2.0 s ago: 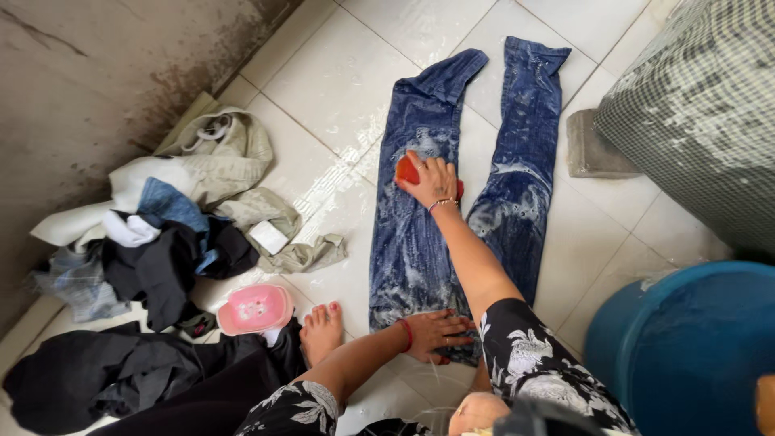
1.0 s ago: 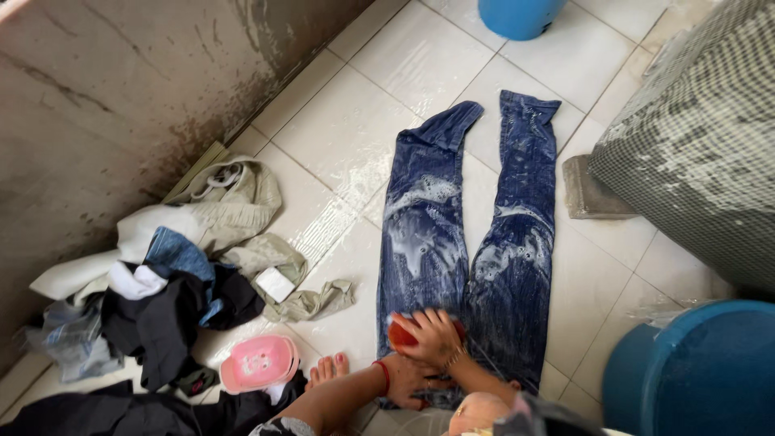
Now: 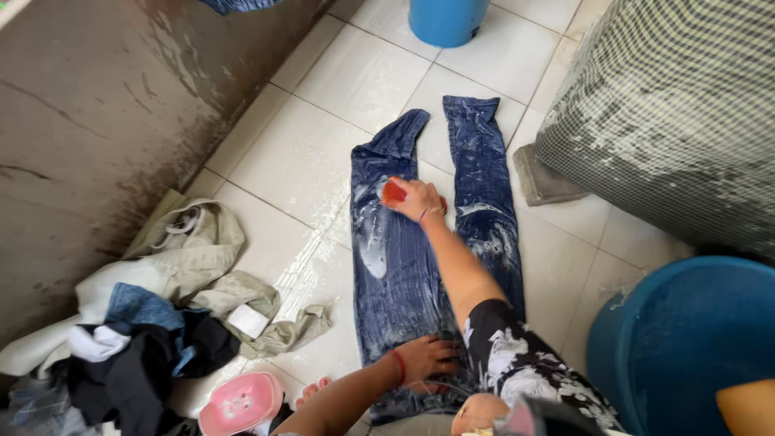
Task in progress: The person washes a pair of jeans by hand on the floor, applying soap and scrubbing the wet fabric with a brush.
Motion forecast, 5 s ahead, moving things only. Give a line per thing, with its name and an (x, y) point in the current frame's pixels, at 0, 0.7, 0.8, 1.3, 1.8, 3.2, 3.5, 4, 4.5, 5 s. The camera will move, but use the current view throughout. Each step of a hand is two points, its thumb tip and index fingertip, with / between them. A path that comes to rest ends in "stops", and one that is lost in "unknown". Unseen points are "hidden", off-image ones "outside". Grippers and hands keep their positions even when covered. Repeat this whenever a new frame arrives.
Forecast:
red scrub brush: (411, 197) (486, 278) (482, 292) (474, 313) (469, 311) (461, 331) (451, 244) (462, 280) (470, 343) (460, 302)
soapy dark blue jeans: (434, 272) (436, 289) (437, 295) (427, 317) (416, 276) (414, 298) (409, 310) (414, 301) (418, 296) (419, 287)
left hand: (438, 388)/(456, 366) (458, 384)/(457, 350) (456, 399)/(454, 363) (441, 356)/(441, 350) (405, 188)/(403, 174) (451, 386)/(457, 355) (448, 410)/(466, 380) (453, 406)/(468, 379) (454, 409)/(466, 381) (452, 406)/(466, 374)
right hand: (386, 207)/(396, 179) (456, 282)/(471, 258) (453, 300)/(465, 272) (443, 327)/(454, 299) (436, 328)/(449, 293) (429, 341)/(443, 308) (415, 256)/(435, 231) (430, 288)/(446, 259) (434, 346)/(447, 310) (427, 307)/(442, 279)

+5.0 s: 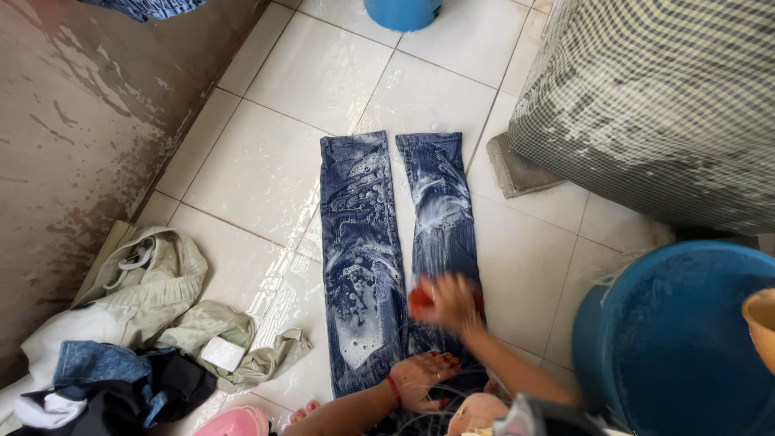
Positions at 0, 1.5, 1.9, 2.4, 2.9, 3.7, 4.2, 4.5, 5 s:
red scrub brush: (443, 300) (400, 345) (379, 238) (352, 229) (354, 285) (384, 205) (459, 268) (462, 295) (464, 321)
soapy dark blue jeans: (402, 288) (411, 304) (404, 295) (408, 293) (408, 290) (405, 292) (408, 296) (414, 317) (413, 339)
left hand: (443, 404)/(455, 370) (415, 405)/(419, 383) (411, 416)/(423, 386) (415, 414)/(426, 383) (415, 414)/(425, 384) (411, 416)/(425, 387) (423, 368)/(426, 335) (447, 381)/(435, 354) (446, 372)/(451, 358)
right hand: (411, 309)/(424, 279) (369, 361)/(374, 324) (349, 260)/(361, 234) (319, 251)/(332, 219) (325, 305)/(331, 276) (351, 224)/(366, 194) (425, 279)/(442, 251) (430, 308)/(446, 278) (433, 339)/(447, 312)

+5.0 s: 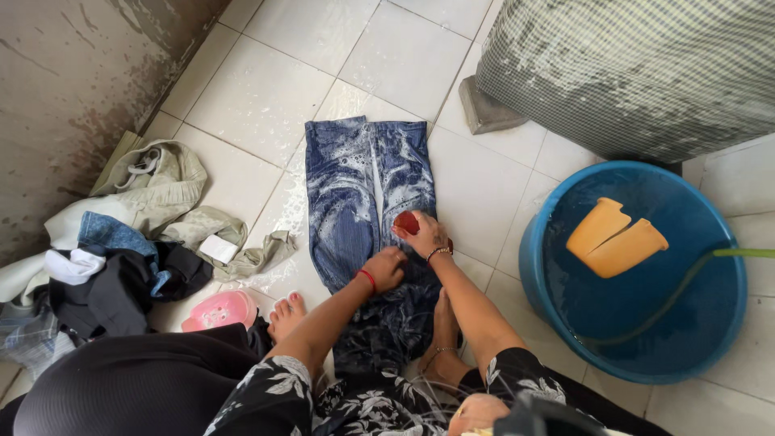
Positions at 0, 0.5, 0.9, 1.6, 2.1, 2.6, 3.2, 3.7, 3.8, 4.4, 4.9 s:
red scrub brush: (418, 229) (391, 178) (407, 222) (404, 217) (394, 161) (375, 78) (404, 177) (388, 85) (387, 101) (371, 88) (392, 85)
soapy dark blue jeans: (375, 248) (359, 204) (358, 195) (354, 191) (355, 183) (351, 178) (354, 202) (353, 172) (353, 176) (349, 173) (355, 165)
left hand: (401, 273)/(407, 264) (391, 298)/(410, 287) (395, 292)/(412, 284) (393, 293)/(407, 286) (390, 290)/(406, 284) (390, 290)/(404, 281) (409, 265)/(421, 241) (406, 274)/(419, 252) stops
right hand: (390, 241)/(405, 224) (367, 209)/(382, 182) (383, 253)/(396, 226) (383, 251)/(395, 226) (375, 200)/(388, 182) (353, 117)/(371, 97) (385, 205)/(400, 190) (367, 129)/(386, 111) (366, 147)/(383, 130) (351, 130)/(368, 113) (372, 125)/(391, 108)

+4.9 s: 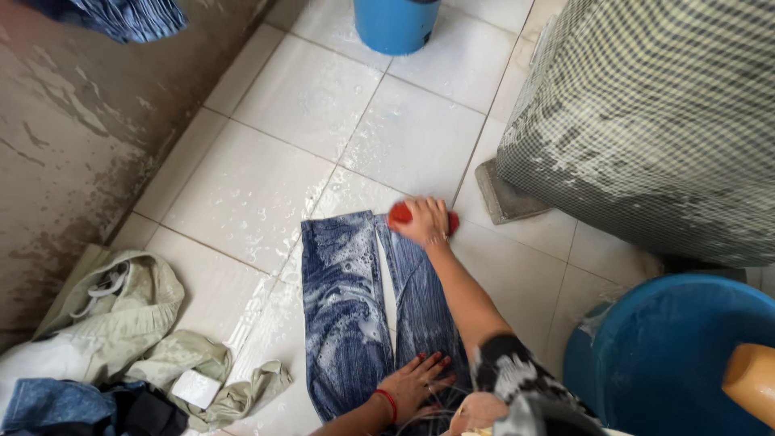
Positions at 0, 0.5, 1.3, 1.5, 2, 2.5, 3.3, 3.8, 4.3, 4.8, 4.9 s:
red scrub brush: (421, 219) (454, 387) outside outside outside outside (469, 423) (402, 399) (345, 267) (324, 271) (324, 263)
soapy dark blue jeans: (381, 321) (403, 418) outside outside outside outside outside outside (376, 375) (370, 355) (370, 355)
left hand: (440, 409)/(452, 376) (432, 411)/(445, 383) (412, 386)/(414, 374) (399, 367)/(404, 359) (384, 348)/(389, 337) (378, 340)/(377, 335) (389, 407)/(383, 386) outside/(416, 409) outside/(408, 413) outside/(409, 421) outside/(409, 421)
right hand: (388, 230)/(407, 208) (403, 344)/(428, 324) (663, 371)/(653, 367) (580, 345)/(571, 348) (407, 379)/(394, 366) (495, 331)/(543, 324) (444, 388)/(443, 349) (380, 392)/(383, 352) (319, 280)/(335, 244) (302, 289)/(316, 254) (302, 282)/(315, 250)

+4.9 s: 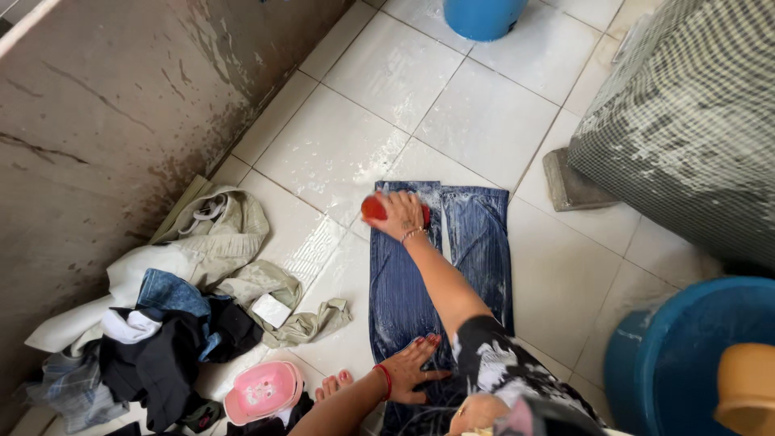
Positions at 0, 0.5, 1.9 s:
red scrub brush: (395, 211) (418, 200) (497, 302)
soapy dark blue jeans: (436, 297) (436, 293) (470, 352)
left hand: (424, 400)/(448, 373) (422, 409)/(448, 380) (463, 368)/(464, 348)
right hand: (364, 229)/(378, 202) (384, 215)/(403, 186) (450, 301)/(470, 276)

